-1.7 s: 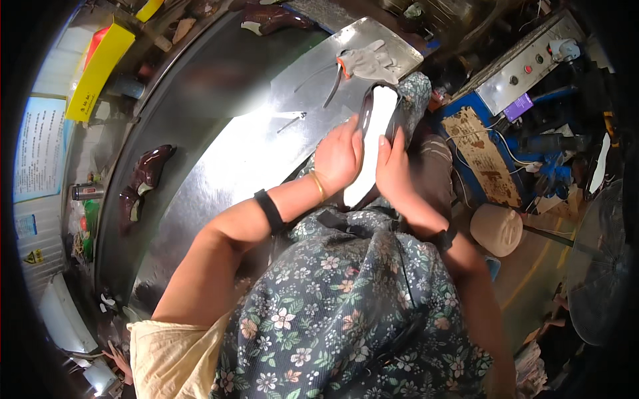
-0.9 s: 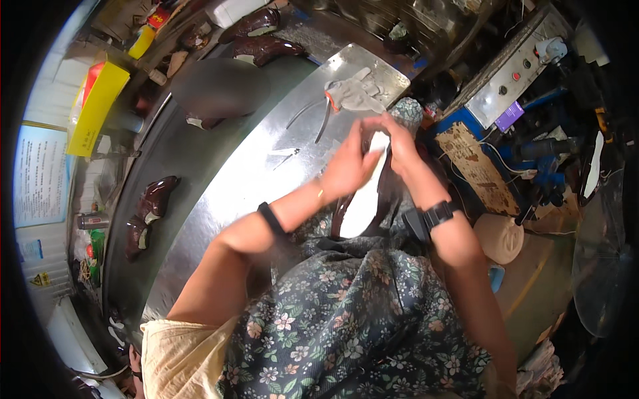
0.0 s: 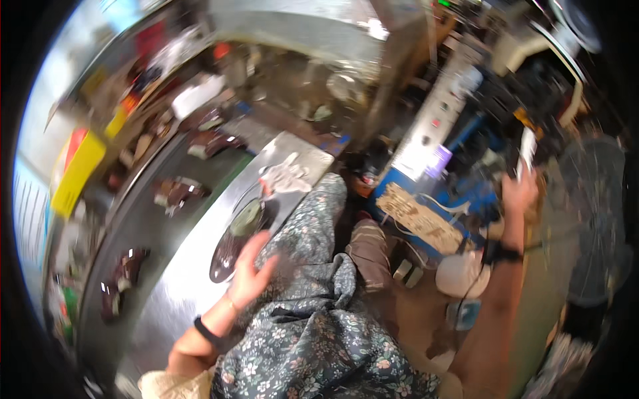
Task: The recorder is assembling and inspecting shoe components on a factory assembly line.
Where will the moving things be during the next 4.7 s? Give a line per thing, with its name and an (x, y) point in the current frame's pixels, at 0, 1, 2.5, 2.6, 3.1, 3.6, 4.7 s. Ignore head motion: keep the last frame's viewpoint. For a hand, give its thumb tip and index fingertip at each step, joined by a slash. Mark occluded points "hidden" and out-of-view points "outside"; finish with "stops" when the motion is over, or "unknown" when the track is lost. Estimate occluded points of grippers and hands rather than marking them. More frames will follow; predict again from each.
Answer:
burgundy leather shoe on a last: (240, 237) (238, 223) (524, 149) (525, 152) (526, 137) (525, 147) (525, 147)
burgundy leather shoe on a last: (522, 158) (294, 158) (328, 112) (328, 112) (328, 112) (328, 112) hidden
burgundy leather shoe on a last: (215, 144) (215, 144) (215, 144) (215, 144) (215, 144) (205, 145) (307, 258)
small metal nippers: (174, 208) (174, 208) (174, 208) (174, 208) (174, 208) (174, 208) (197, 178)
left hand: (273, 258)/(267, 236) (251, 245)/(234, 215) (296, 262)/(299, 250) (299, 261)/(304, 249) (253, 179)/(251, 179) (218, 147)/(216, 152) (213, 173)/(204, 173)
right hand: (505, 176)/(521, 158) (319, 151)/(315, 148) (505, 168)/(517, 147) (504, 169)/(518, 151) (514, 151)/(522, 133) (464, 166)/(464, 150) (309, 225)/(310, 213)

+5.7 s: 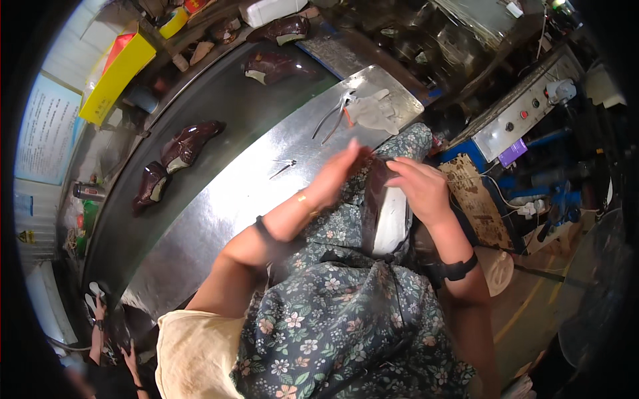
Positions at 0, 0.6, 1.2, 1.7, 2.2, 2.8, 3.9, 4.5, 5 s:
burgundy leather shoe on a last: (606, 195) (606, 195) (606, 195) (606, 195) (606, 195) (606, 195) (606, 195) (606, 195) (530, 161)
burgundy leather shoe on a last: (386, 209) (394, 214) (389, 207) (392, 208) (369, 197) (357, 194) (370, 197) (336, 148) (333, 163)
left hand: (354, 150)/(363, 156) (395, 174)/(391, 153) (395, 175)/(394, 159) (388, 155)/(392, 157) (361, 178)/(352, 170) (361, 167)/(349, 162) (369, 218)/(354, 176) (333, 197)/(311, 152) (405, 201)/(410, 187)
right hand: (390, 182)/(396, 164) (395, 202)/(402, 180) (400, 192)/(398, 201) (397, 199)/(403, 182) (377, 189)/(397, 170) (370, 187)/(393, 168) (407, 118)/(378, 128) (559, 160)/(567, 157) (514, 199)/(544, 182)

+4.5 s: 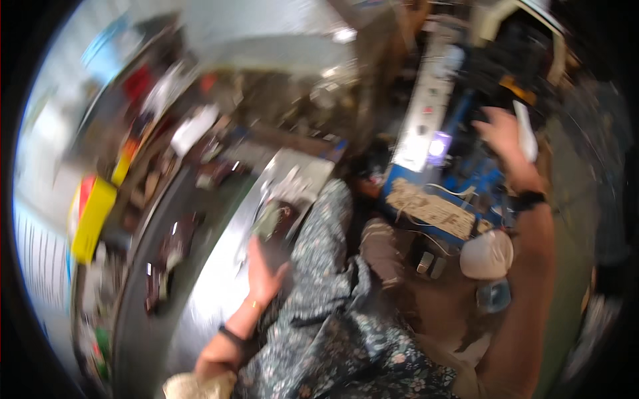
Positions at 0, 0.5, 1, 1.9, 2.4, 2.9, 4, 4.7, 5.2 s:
burgundy leather shoe on a last: (522, 132) (430, 152) (342, 264) (302, 130) stops
burgundy leather shoe on a last: (270, 231) (273, 244) (273, 244) (299, 211) (522, 119) (517, 121) (522, 115) stops
burgundy leather shoe on a last: (222, 173) (222, 173) (222, 173) (222, 173) (222, 173) (222, 173) (212, 170) (328, 267) (331, 253)
left hand: (285, 270)/(252, 242) (331, 250)/(335, 236) (328, 231)/(329, 229) (278, 207)/(292, 198) (284, 248)/(287, 243) (303, 249)/(306, 245) (229, 172)/(229, 176) (323, 210)/(336, 220) (326, 227)/(323, 210)
right hand: (467, 128)/(476, 118) (432, 194)/(453, 160) (358, 243)/(348, 225) (315, 230)/(314, 200) (518, 145)/(528, 121) (512, 146)/(518, 121) (478, 138)/(474, 123) (321, 237)/(323, 223) (349, 242)/(342, 240)

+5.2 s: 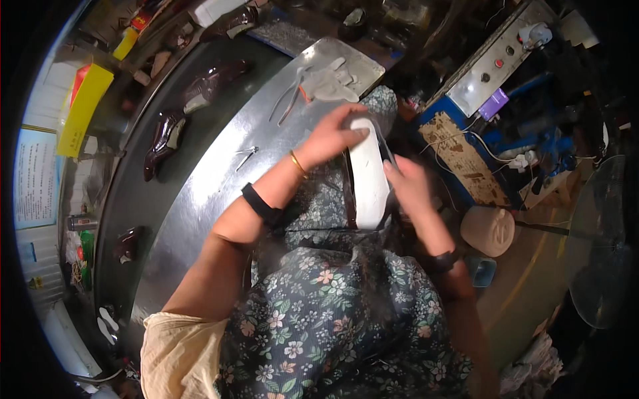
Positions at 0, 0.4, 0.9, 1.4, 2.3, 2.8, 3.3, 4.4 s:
burgundy leather shoe on a last: (601, 142) (601, 142) (601, 142) (601, 142) (601, 142) (601, 142) (586, 145) (388, 208)
burgundy leather shoe on a last: (367, 174) (360, 177) (358, 167) (331, 169) (340, 169) (286, 125) (277, 134) (277, 134)
small metal nippers: (246, 157) (246, 157) (246, 157) (246, 157) (246, 157) hidden hidden (204, 150)
left hand: (366, 140)/(366, 118) (364, 144)/(365, 127) (334, 113)/(351, 123) (325, 152)/(317, 140) (334, 185)/(321, 160) (289, 170)/(273, 132) (380, 186)/(387, 172) (208, 147)/(203, 153)
right hand: (386, 165)/(377, 160) (369, 161)/(376, 161) (367, 159)/(380, 139) (342, 157)/(361, 137) (360, 89)/(337, 107) (554, 112)/(563, 107) (580, 149)/(596, 146) (433, 226)/(429, 210)

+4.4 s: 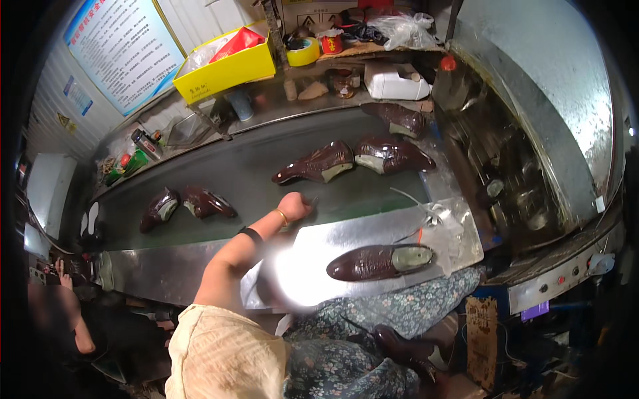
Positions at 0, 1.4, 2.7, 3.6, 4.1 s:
burgundy leather shoe on a last: (411, 354) (486, 198) (485, 176) stops
burgundy leather shoe on a last: (381, 262) (402, 259) hidden hidden hidden
left hand: (314, 209)/(305, 208) (392, 281)/(394, 243) unknown
right hand: (430, 382)/(436, 368) (488, 213)/(492, 214) unknown

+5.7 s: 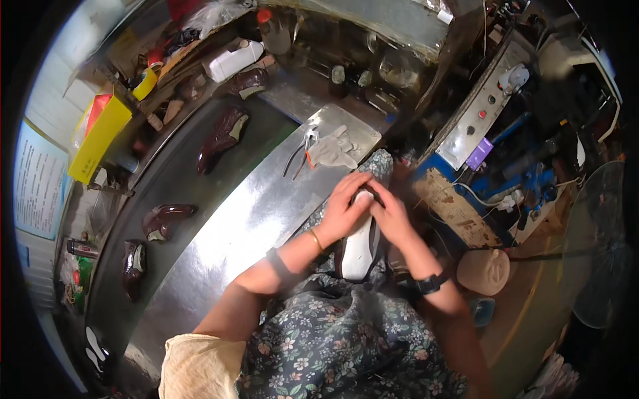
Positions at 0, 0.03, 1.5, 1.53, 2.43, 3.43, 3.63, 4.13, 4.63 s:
burgundy leather shoe on a last: (357, 234) (355, 234) (340, 230) (340, 231) (351, 231) (333, 260) (345, 254) (365, 264) (370, 260)
large metal lasting pliers: (302, 153) (302, 153) (302, 153) (302, 153) (302, 153) (295, 146) (328, 151) (389, 251) (386, 258)
left hand: (369, 197)/(367, 179) (366, 197)/(365, 179) (333, 201)/(325, 207) (333, 207)/(323, 211) (355, 221)/(344, 209) (341, 275)/(344, 242) (340, 262)/(339, 241) (355, 278)/(356, 246) (358, 264)/(356, 251)
right hand: (369, 201)/(371, 181) (368, 211)/(370, 193) (349, 215)/(362, 203) (348, 217)/(362, 205) (368, 172)/(363, 172) (289, 163)/(297, 161) (333, 175)/(333, 177) (399, 265)/(390, 271) (403, 279)/(398, 282)

